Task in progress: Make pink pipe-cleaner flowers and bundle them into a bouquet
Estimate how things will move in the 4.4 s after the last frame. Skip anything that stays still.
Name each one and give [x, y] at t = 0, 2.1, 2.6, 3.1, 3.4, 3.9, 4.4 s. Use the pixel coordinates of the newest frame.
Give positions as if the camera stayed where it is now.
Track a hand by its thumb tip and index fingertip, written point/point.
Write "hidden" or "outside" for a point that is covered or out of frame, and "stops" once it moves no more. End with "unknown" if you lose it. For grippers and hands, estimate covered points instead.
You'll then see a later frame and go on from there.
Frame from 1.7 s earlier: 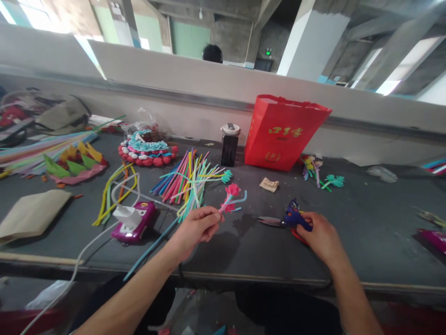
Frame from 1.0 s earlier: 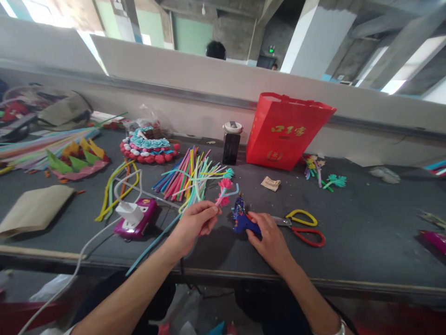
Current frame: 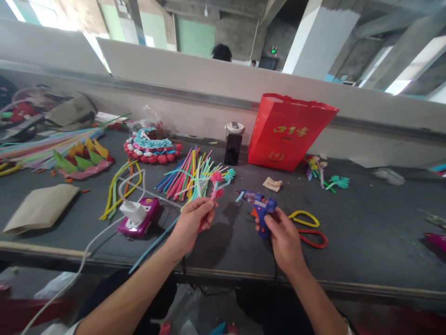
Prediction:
blue hot glue gun: [262, 206] [329, 211] [332, 204] [328, 215] [324, 218] stops
scissors with red and yellow handles: [297, 225] [297, 225] [297, 225] [297, 225] [297, 225] [282, 230] [272, 228]
bunch of pink pipe-cleaner flowers: [215, 190] [212, 187] [214, 189] [216, 189] [223, 192] stops
right hand: [265, 217]/[263, 208] [328, 221]/[334, 208] [329, 217]/[331, 211] [328, 221]/[333, 216] [306, 229]/[294, 211] [296, 243]/[285, 223] [267, 244]/[264, 222]

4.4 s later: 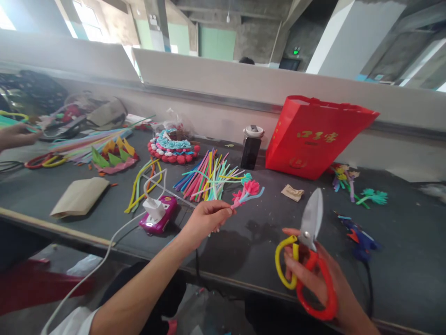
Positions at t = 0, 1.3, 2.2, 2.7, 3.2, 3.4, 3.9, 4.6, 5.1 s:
scissors with red and yellow handles: [306, 245] [273, 252] [270, 256] [274, 265] [272, 264] [273, 265] [273, 267] [280, 272] [287, 278]
bunch of pink pipe-cleaner flowers: [242, 197] [242, 221] [244, 216] [244, 219] [246, 215] [247, 216] [249, 216] [250, 223] [252, 234]
left hand: [234, 210]/[235, 215] [234, 224]/[236, 230] [232, 218]/[237, 222] [234, 220]/[239, 225] [236, 217]/[239, 224] [239, 217]/[240, 223] [238, 219]/[240, 221] [236, 224]/[242, 229] [237, 233]/[243, 236]
right hand: [289, 258]/[285, 233] [286, 266]/[271, 239] [280, 270]/[263, 244] [268, 282]/[257, 261] [269, 276]/[255, 256] [271, 274]/[256, 258] [270, 278]/[253, 260] [274, 284]/[263, 267] [288, 291]/[268, 276]

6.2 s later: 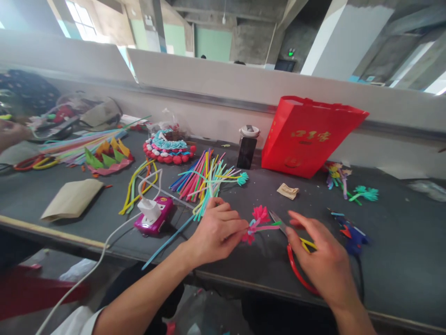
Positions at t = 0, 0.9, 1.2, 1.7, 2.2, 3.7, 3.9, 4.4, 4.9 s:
bunch of pink pipe-cleaner flowers: [255, 224] [262, 223] [260, 222] [255, 225] [257, 226] [254, 221] [252, 223] [248, 227] [258, 234]
left hand: [246, 230]/[251, 232] [256, 230]/[255, 237] [252, 231]/[254, 235] [248, 236]/[251, 239] [254, 234]/[253, 238] [252, 219]/[251, 212] [254, 219]/[252, 217] [251, 215]/[245, 215] [255, 218]/[253, 213]
right hand: [287, 234]/[284, 220] [260, 230]/[256, 228] [257, 230]/[253, 230] [258, 232]/[251, 233] [261, 231]/[256, 230] [263, 227]/[261, 224] [258, 228]/[255, 225] [254, 227]/[255, 217] [258, 225]/[255, 230]

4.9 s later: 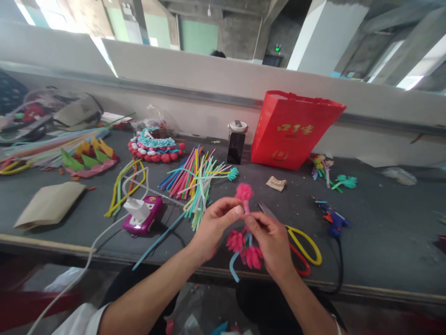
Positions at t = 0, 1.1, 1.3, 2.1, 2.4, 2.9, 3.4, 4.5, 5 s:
bunch of pink pipe-cleaner flowers: [246, 226] [246, 225] [250, 222] [247, 220] [248, 216] [246, 216] [251, 216] [260, 222] [253, 212]
left hand: [242, 210]/[241, 206] [245, 219]/[235, 190] [247, 217]/[238, 197] [241, 207]/[240, 223] [252, 221]/[249, 219] [246, 219]/[244, 217] [249, 229]/[248, 226] [253, 230]/[258, 241] [253, 226]/[254, 234]
right hand: [246, 217]/[244, 222] [243, 231]/[241, 211] [250, 221]/[249, 209] [241, 225]/[242, 220] [253, 214]/[246, 210] [249, 227]/[246, 224] [253, 223]/[254, 216] [262, 219]/[264, 210] [267, 216]/[271, 202]

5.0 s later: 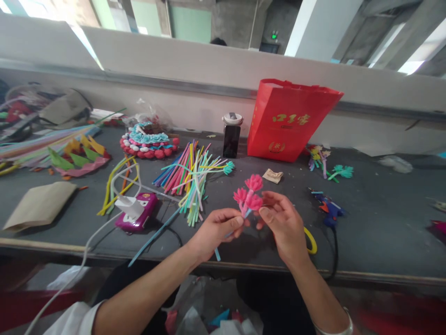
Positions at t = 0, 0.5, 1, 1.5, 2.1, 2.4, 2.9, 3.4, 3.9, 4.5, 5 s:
bunch of pink pipe-cleaner flowers: [247, 206] [247, 205] [253, 208] [253, 210] [259, 214] [255, 213] [249, 214] [241, 203] [238, 199] [235, 201] [221, 197]
left hand: [246, 219]/[248, 227] [245, 217]/[245, 222] [248, 221]/[250, 224] [248, 226]/[247, 234] [251, 223]/[249, 230] [252, 232]/[250, 231] [247, 232]/[250, 231] [242, 215]/[240, 215] [238, 210]/[236, 211] [242, 215]/[241, 212] [231, 205]/[230, 207]
right hand: [260, 209]/[264, 195] [250, 213]/[250, 213] [250, 214]/[251, 204] [246, 218]/[245, 212] [249, 216]/[255, 217] [245, 216]/[247, 217] [249, 210]/[246, 217] [252, 210]/[250, 203] [255, 209]/[255, 196] [245, 207]/[244, 205] [229, 209]/[226, 205]

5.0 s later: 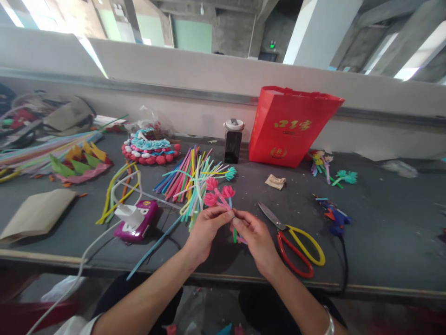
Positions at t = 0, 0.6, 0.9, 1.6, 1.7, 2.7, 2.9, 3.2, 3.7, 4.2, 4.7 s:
bunch of pink pipe-cleaner flowers: [224, 205] [209, 192] [195, 185] [224, 204] [224, 202] [240, 257] [228, 265] [227, 271] [230, 262] [240, 264] [246, 269]
left hand: [235, 214]/[235, 216] [213, 194]/[213, 197] [205, 189]/[205, 190] [237, 212]/[236, 216] [236, 211]/[235, 218] [247, 256]/[253, 251] [242, 251]/[242, 261] [247, 254]/[245, 259] [245, 244]/[245, 249] [251, 245]/[252, 251] [251, 255]/[255, 260]
right hand: [234, 218]/[230, 213] [219, 236]/[216, 244] [231, 234]/[224, 235] [237, 225]/[234, 226] [236, 225]/[233, 230] [261, 253]/[246, 251] [252, 248]/[246, 247] [256, 237]/[251, 239] [264, 225]/[262, 224] [257, 227]/[255, 228] [226, 189]/[223, 189]

